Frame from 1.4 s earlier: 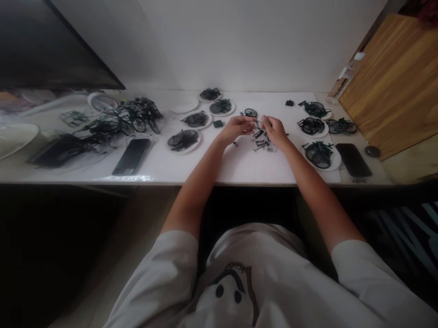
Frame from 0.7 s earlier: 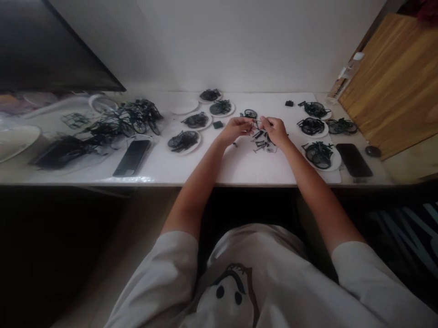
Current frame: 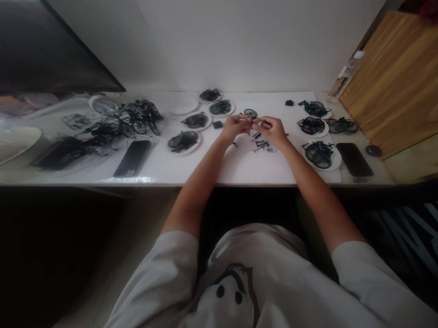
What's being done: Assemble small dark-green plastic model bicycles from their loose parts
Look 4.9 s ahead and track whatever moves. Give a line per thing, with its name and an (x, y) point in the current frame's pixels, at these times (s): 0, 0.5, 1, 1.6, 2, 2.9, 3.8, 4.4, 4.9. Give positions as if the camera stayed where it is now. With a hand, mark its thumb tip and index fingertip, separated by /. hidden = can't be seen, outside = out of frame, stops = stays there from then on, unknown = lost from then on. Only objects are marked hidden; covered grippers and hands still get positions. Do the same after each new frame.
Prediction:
partly assembled dark-green model bicycle: (252, 119) (252, 120) (251, 120) (251, 121) (254, 123) (251, 122) (249, 113) (256, 106) (258, 110)
small black-handled screwdriver: (265, 124) (267, 121) (266, 123) (265, 123) (265, 124) (265, 124) (273, 122) (266, 114) (265, 120)
left hand: (253, 120)/(250, 120) (250, 117)/(249, 119) (246, 125)/(247, 122) (251, 132)/(252, 126) (248, 127)/(248, 126) (246, 120)/(246, 122) (248, 116)/(248, 117) (249, 119)/(246, 117) (250, 122)/(249, 118)
right hand: (250, 124)/(255, 124) (256, 118)/(259, 120) (255, 121)/(258, 122) (255, 122)/(257, 123) (257, 123)/(257, 122) (256, 123)/(256, 123) (265, 120)/(266, 121) (257, 109)/(258, 111) (258, 117)/(258, 116)

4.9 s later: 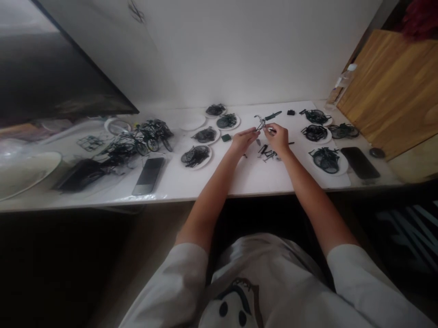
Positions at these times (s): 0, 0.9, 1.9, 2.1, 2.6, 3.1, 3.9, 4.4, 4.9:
partly assembled dark-green model bicycle: (264, 122) (261, 122) (254, 118) (256, 116) (251, 118) (254, 119) stops
left hand: (256, 133)/(255, 130) (251, 125)/(251, 129) (251, 127)/(250, 129) (254, 126)/(250, 130) (257, 129)/(250, 129) stops

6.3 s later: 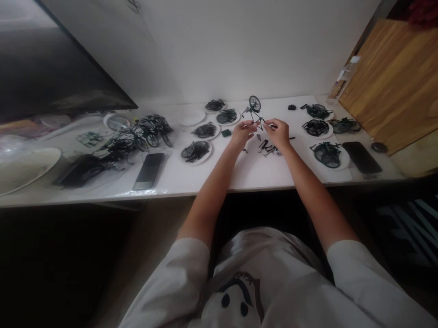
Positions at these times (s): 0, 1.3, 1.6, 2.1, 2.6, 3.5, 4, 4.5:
left hand: (258, 126)/(251, 124) (259, 125)/(252, 125) (259, 125)/(253, 125) (260, 125)/(253, 124) (263, 126)/(257, 121) (263, 126)/(259, 121) stops

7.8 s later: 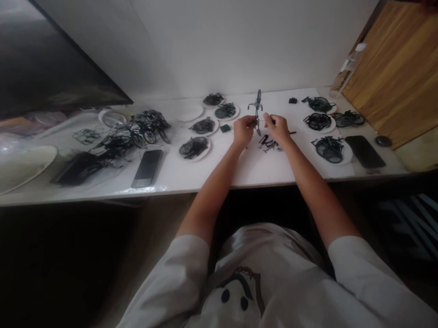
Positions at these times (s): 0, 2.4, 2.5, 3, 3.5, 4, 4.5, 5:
partly assembled dark-green model bicycle: (257, 109) (257, 107) (256, 106) (251, 101) (255, 104) stops
left hand: (253, 124)/(258, 119) (252, 121)/(256, 118) (253, 120)/(256, 116) (253, 111)/(250, 112) stops
right hand: (263, 113)/(267, 126) (260, 113)/(266, 125) (261, 112)/(266, 125) (264, 112)/(269, 118) stops

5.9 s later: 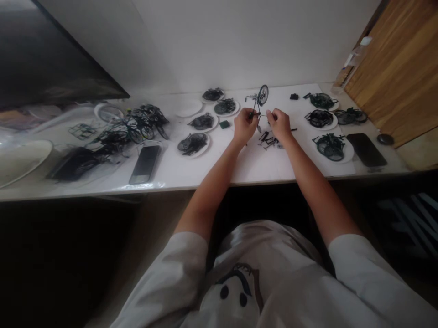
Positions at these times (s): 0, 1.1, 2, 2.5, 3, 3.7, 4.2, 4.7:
right hand: (264, 108)/(273, 121) (263, 109)/(268, 118) (263, 110)/(270, 119) (264, 109)/(269, 115) (263, 111)/(269, 116) (266, 106)/(268, 115) (265, 109)/(270, 116) (272, 102)/(268, 115)

